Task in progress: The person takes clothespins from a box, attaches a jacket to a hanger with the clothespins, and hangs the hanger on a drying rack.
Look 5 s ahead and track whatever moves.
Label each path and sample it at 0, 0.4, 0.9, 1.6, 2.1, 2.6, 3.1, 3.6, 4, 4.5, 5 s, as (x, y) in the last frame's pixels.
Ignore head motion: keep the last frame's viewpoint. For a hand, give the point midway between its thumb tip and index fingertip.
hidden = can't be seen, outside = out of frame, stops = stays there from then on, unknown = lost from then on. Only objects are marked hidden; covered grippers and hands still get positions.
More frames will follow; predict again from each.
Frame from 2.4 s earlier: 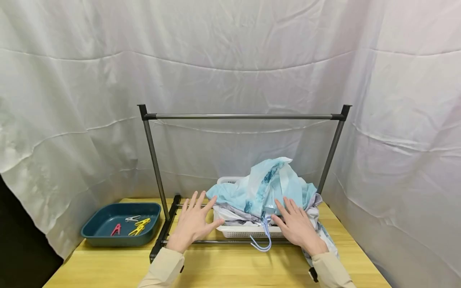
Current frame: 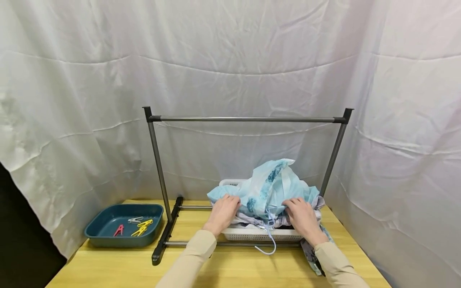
light blue jacket on a blue hanger: (268, 190) (267, 187) (265, 179) (261, 178) (262, 170) (274, 160) (265, 175) (262, 177) stops
left hand: (241, 205) (241, 201) (236, 180) (243, 193) (242, 221) (241, 218) (240, 216) (236, 219) (227, 218) (209, 219) (179, 224)
right hand: (285, 206) (286, 200) (297, 179) (300, 178) (307, 171) (323, 163) (310, 175) (306, 179) stops

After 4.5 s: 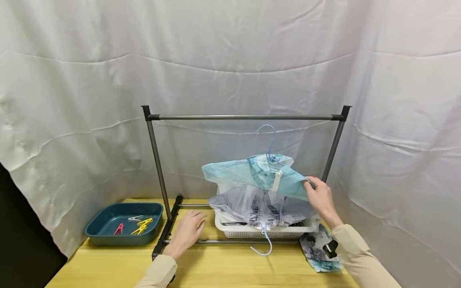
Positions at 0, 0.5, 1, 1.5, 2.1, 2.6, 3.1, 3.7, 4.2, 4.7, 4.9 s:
yellow clothespin: (139, 230) (139, 230) (139, 230) (139, 230) (141, 225) (141, 222) (141, 215) (143, 204) (161, 191) (189, 177) (203, 172)
left hand: (209, 218) (179, 223) (153, 219) (141, 224) (138, 226) (138, 222) (140, 213) (143, 203) (159, 190) (187, 176) (201, 171)

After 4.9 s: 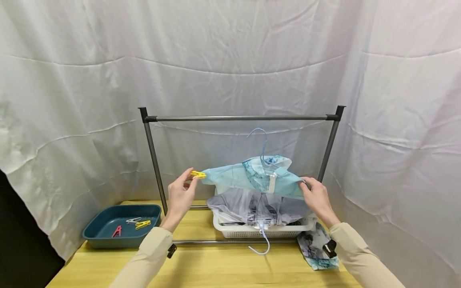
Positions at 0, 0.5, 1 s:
yellow clothespin: (198, 174) (222, 166) (242, 159)
left hand: (197, 173) (222, 167) (244, 159)

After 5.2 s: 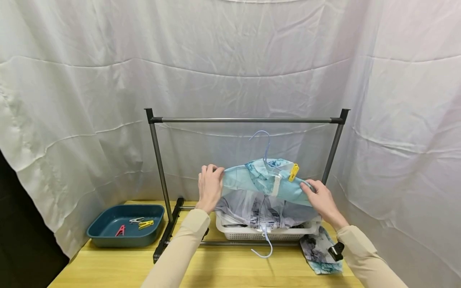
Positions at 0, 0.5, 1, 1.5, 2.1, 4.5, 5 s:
left hand: (226, 172) (226, 172) (225, 174) (208, 182) (180, 205) (148, 225) unknown

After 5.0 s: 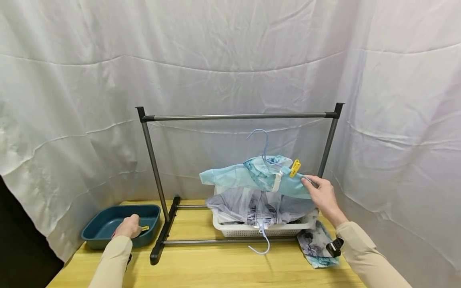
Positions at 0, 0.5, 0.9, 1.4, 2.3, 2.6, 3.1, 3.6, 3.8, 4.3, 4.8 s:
yellow clothespin: (143, 227) (144, 228) (142, 216) (137, 208) (141, 201) (148, 193) (168, 185) (179, 178) (187, 176) (200, 168) (213, 161)

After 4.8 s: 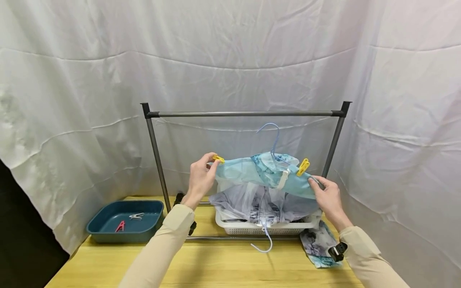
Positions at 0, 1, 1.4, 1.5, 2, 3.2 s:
yellow clothespin: (218, 158) (242, 158) (246, 159) (247, 157) (249, 162) hidden
left hand: (221, 158) (242, 158) (247, 157) (247, 157) (249, 160) unknown

